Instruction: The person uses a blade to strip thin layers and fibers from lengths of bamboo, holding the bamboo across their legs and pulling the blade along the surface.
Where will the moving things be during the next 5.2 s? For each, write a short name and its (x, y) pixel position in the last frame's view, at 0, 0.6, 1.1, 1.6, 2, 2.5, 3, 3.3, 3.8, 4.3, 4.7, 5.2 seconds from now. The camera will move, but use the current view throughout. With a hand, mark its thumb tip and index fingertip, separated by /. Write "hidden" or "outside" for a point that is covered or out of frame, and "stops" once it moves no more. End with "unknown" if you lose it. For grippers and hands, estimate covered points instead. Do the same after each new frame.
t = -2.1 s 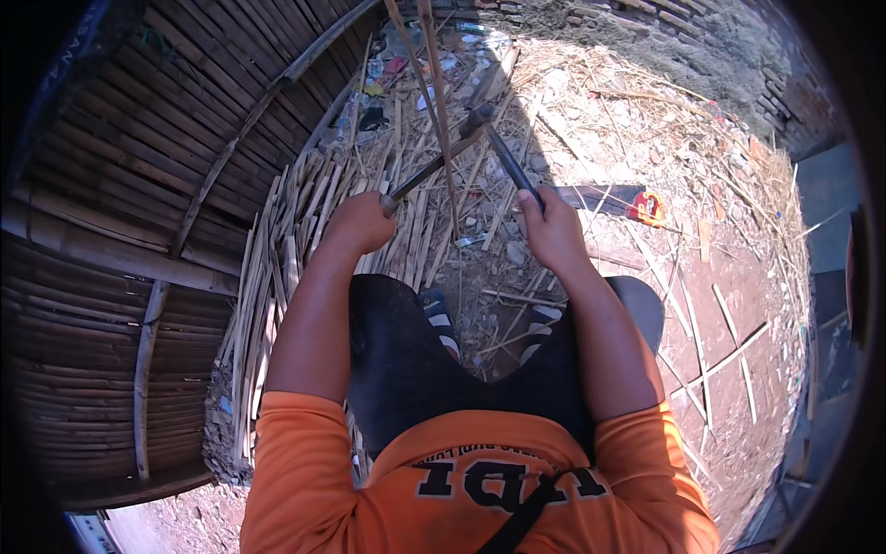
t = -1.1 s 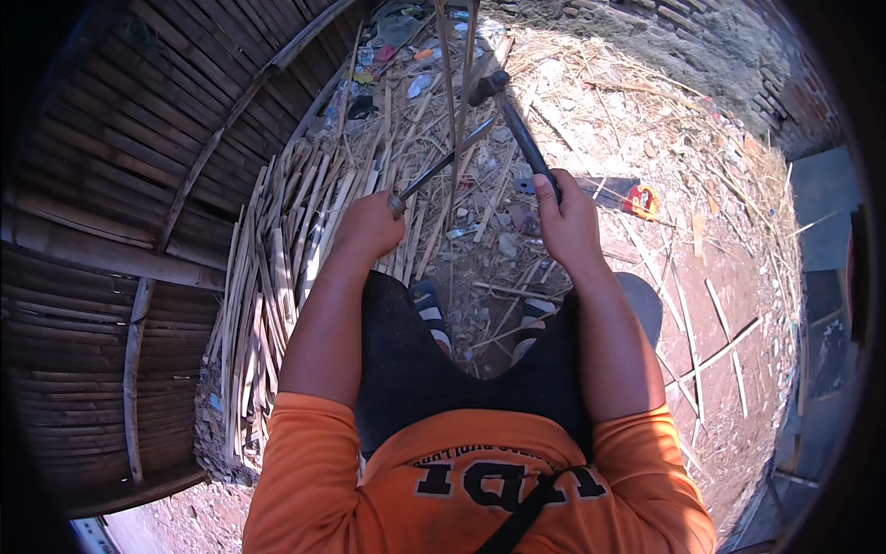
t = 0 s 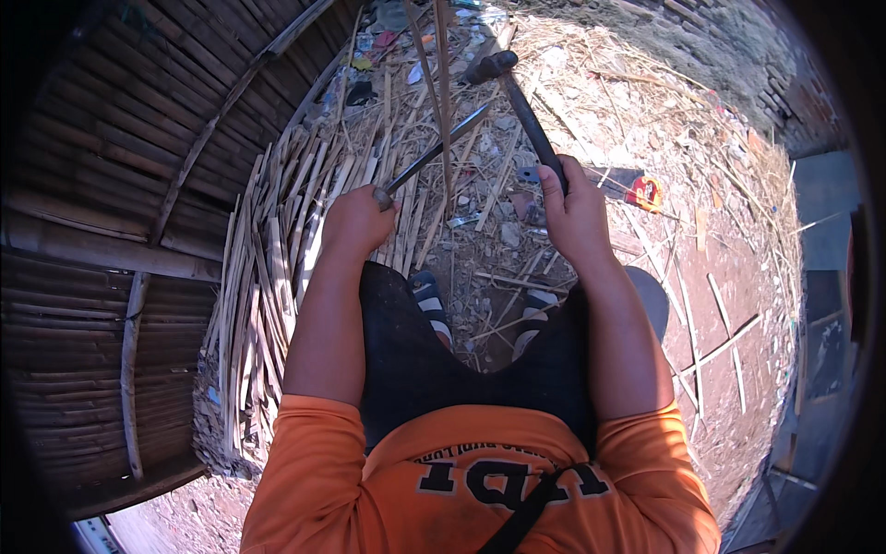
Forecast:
dark-handled hammer: (527, 118) (492, 177) (499, 145) (493, 139) (507, 130) (519, 114) (515, 124) (506, 128) (515, 122) (526, 120) (508, 123) (525, 124)
machete with wooden handle: (425, 159) (408, 154) (406, 156) (411, 161) (424, 160) (425, 166) stops
long bamboo strip: (444, 90) (412, 97) (411, 97) (424, 94) (440, 91) (445, 96) (440, 99) (442, 95) (442, 97) (443, 100) stops
thin bamboo strip: (431, 87) (397, 83) (397, 89) (409, 86) (427, 89) (433, 93) (428, 96) (430, 93) (429, 95) (431, 97) stops
left hand: (396, 206)/(375, 208) (384, 202)/(364, 205) (378, 208)/(362, 205) (385, 208)/(368, 206) (389, 210)/(374, 206) stops
right hand: (541, 167)/(548, 172) (519, 198)/(532, 202) (522, 177)/(533, 181) (517, 176)/(530, 176) (529, 171)/(539, 170) (534, 163)/(537, 167) (523, 172)/(530, 175) stops

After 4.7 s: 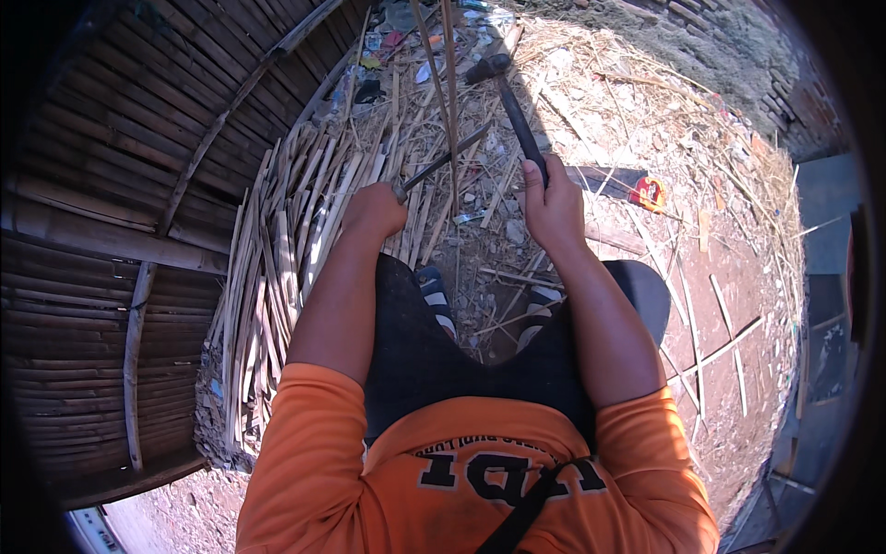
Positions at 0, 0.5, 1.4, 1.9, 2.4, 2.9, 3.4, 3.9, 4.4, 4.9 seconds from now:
dark-handled hammer: (518, 119) (534, 120) (527, 127) (524, 87) (517, 113) (513, 120) (501, 136) (492, 161) (493, 169) (491, 179)
machete with wooden handle: (438, 163) (440, 163) (443, 162) (446, 159) (438, 160) (440, 161) (441, 163) (439, 171) (441, 177) (442, 186)
long bamboo strip: (453, 97) (459, 98) (471, 97) (478, 93) (459, 102) (461, 104) stops
thin bamboo strip: (440, 94) (446, 95) (455, 98) (460, 94) (446, 102) stops
left hand: (400, 208)/(387, 204) (400, 206)/(390, 203) (403, 203)/(395, 198) (402, 199)/(399, 195) (402, 200)/(394, 198) (402, 204)/(398, 199) (406, 203)/(399, 200) (406, 207)/(398, 204) (411, 208)/(401, 206) (408, 215)/(404, 211)
right hand: (526, 165)/(535, 170) (531, 164)/(540, 173) (527, 168)/(537, 179) (531, 128)/(535, 144) (521, 151)/(532, 160) (512, 156)/(523, 168) (507, 168)/(519, 175) (506, 177)/(519, 188) (500, 190)/(514, 196) (501, 193)/(514, 203)

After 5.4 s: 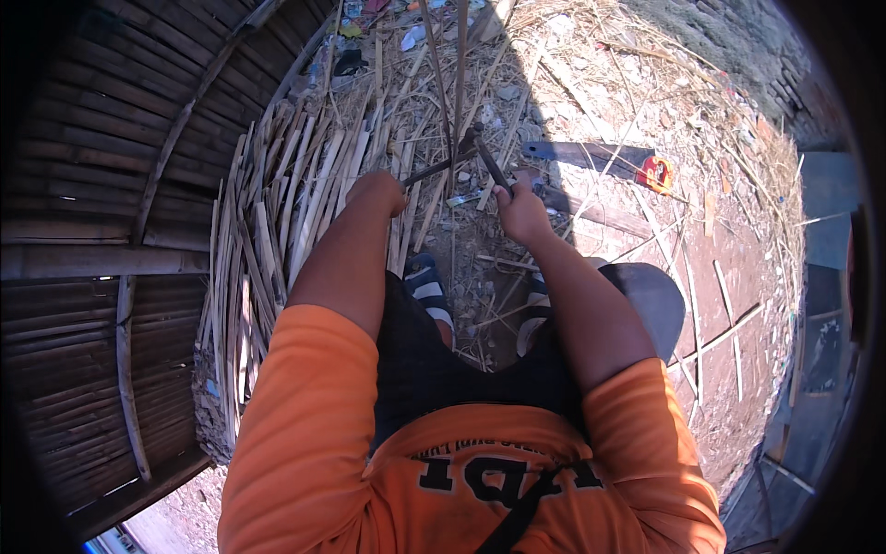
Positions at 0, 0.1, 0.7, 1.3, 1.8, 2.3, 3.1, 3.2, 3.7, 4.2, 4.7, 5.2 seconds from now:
dark-handled hammer: (489, 162) (495, 149) (494, 140) (496, 113) (501, 118) (501, 123) (489, 132) (494, 128) (509, 151) (515, 139) (485, 153) (485, 153)
machete with wooden handle: (432, 169) (429, 165) (425, 163) (431, 168) (431, 173) (430, 178) (428, 194) (428, 197) (425, 185) (411, 162) (377, 134) (257, 154)
long bamboo strip: (460, 80) (443, 79) (425, 83) (449, 89) (447, 95) (443, 97) (375, 104) (352, 127) (407, 324) (407, 324) (367, 269) (454, 23)
thin bamboo strip: (439, 80) (425, 79) (410, 83) (434, 89) (431, 94) (429, 96) (301, 92) (299, 95) (280, 157) (265, 232) stops
left hand: (391, 202)/(388, 194) (386, 203)/(384, 195) (386, 207)/(388, 200) (391, 210)/(388, 204) (393, 214)/(389, 208) (393, 214)/(392, 211) (396, 223)/(394, 218) (399, 223)/(395, 218) (406, 220)/(380, 225) (402, 198)/(382, 206) (380, 170)/(365, 182) (276, 156)/(281, 168)
right hand: (500, 179)/(513, 191) (504, 170)/(515, 184) (498, 161)/(508, 171) (495, 145)/(503, 161) (496, 149)/(506, 167) (496, 156)/(504, 168) (490, 160)/(499, 174) (493, 155)/(500, 169) (500, 169)/(504, 183) (492, 167)/(515, 164) (410, 199)/(409, 204) outside

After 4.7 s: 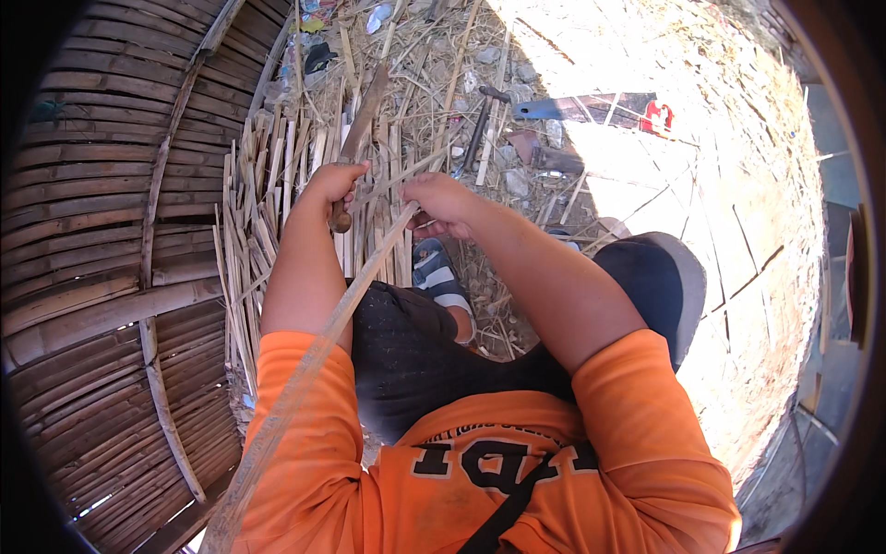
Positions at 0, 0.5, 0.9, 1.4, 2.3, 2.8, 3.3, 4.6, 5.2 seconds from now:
machete with wooden handle: (357, 127) (242, 173) (219, 193) (180, 84) outside outside outside (413, 145) (362, 119)
long bamboo strip: (364, 277) (370, 7) outside (278, 40) (264, 149) (296, 62) (282, 34) (205, 219) (228, 204)
left hand: (368, 164)/(354, 180) (262, 170)/(269, 181) (238, 180)/(259, 186) (237, 111)/(272, 83) (399, 125)/(403, 96) (388, 93)/(384, 83) (379, 103)/(375, 84) (27, 315)/(80, 270) (44, 312)/(96, 267)
right hand: (400, 192)/(401, 196) outside outside (338, 91)/(341, 70) (352, 64)/(335, 53) (380, 61)/outside (355, 80)/(377, 65) (454, 211)/(465, 196) (437, 223)/(442, 201)

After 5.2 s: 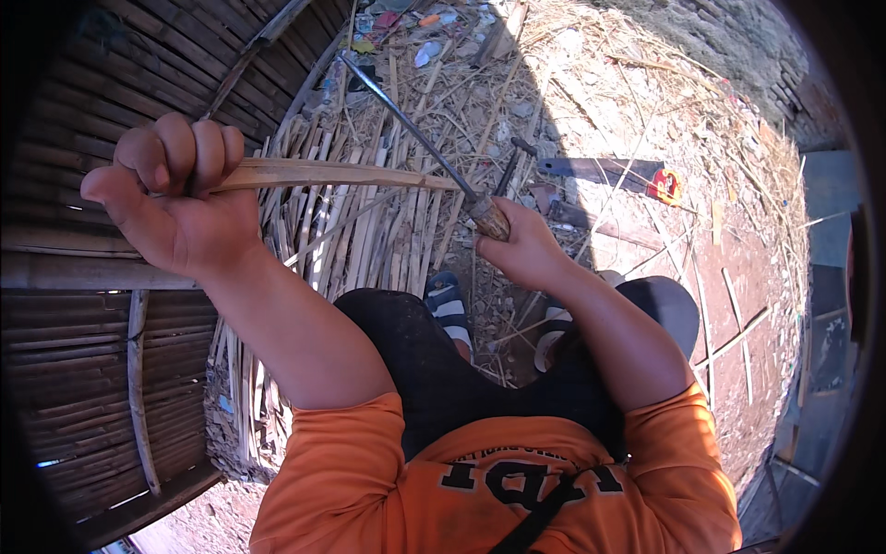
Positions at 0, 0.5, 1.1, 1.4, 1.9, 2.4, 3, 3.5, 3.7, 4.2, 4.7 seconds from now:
machete with wooden handle: (426, 143) (425, 152) (451, 141) (530, 99) (670, 112) (627, 40) (542, 42) (575, 33) (616, 33) (483, 75) (517, 66)
long bamboo strip: (332, 173) (335, 176) (327, 182) (333, 154) (456, 118) (578, 159) (546, 135) (515, 78) (451, 57) (390, 121) (412, 155)
left hand: (80, 202)/(157, 186) (92, 243)/(156, 210) (69, 253)/(121, 236) (50, 304)/(88, 290) (130, 191)/(156, 179) (380, 113)/(372, 104) outside outside unknown
right hand: (478, 250)/(482, 231) (471, 252)/(474, 238) (481, 217)/(488, 205) (519, 166)/(525, 163) (611, 119)/(619, 121) (588, 127)/(597, 114) (553, 198)/(559, 164) (577, 192)/(556, 140) (595, 163)/(592, 133) (541, 204)/(544, 180) (559, 183)/(565, 165)

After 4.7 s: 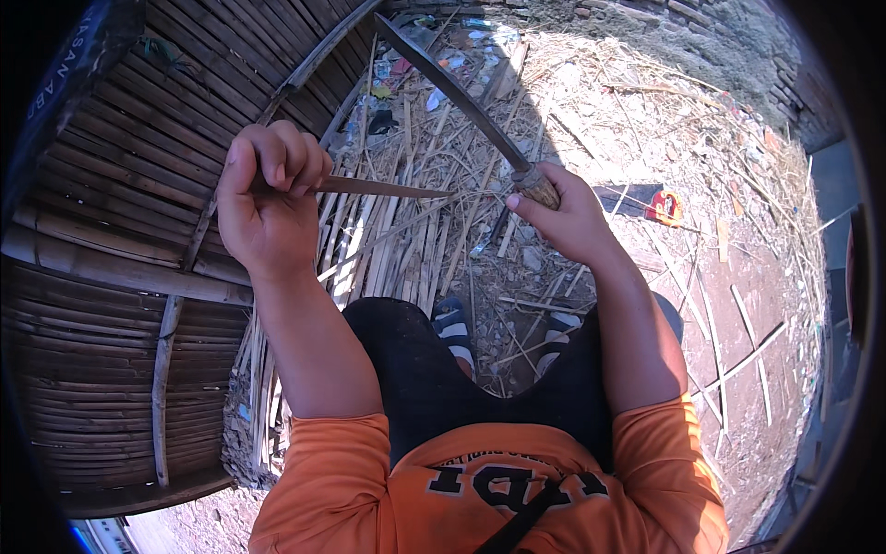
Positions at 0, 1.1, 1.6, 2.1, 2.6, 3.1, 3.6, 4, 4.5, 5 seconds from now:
machete with wooden handle: (473, 111) (390, 218) (414, 178) (368, 191) (408, 211) (416, 212) (386, 213) (387, 220) (406, 204) (405, 188)
long bamboo strip: (357, 186) (313, 205) (308, 206) (308, 202) (315, 199) (318, 201) (320, 203) (318, 215) (336, 214) (336, 213)
left hand: (224, 137)/(270, 176) (213, 207)/(240, 239) (161, 228)/(208, 194) (171, 241)/(213, 233) (181, 218)/(220, 243) (183, 216)/(217, 243) (167, 228)/(202, 256) (152, 243)/(185, 272) (170, 225)/(200, 255) (181, 215)/(203, 245)
right hand: (512, 204)/(525, 189) (441, 278)/(447, 261) (451, 252)/(459, 237) (414, 267)/(421, 249) (436, 273)/(442, 258) (434, 276)/(442, 264) (423, 282)/(428, 265) (434, 277)/(437, 262) (438, 269)/(444, 257) (442, 260)/(449, 246)

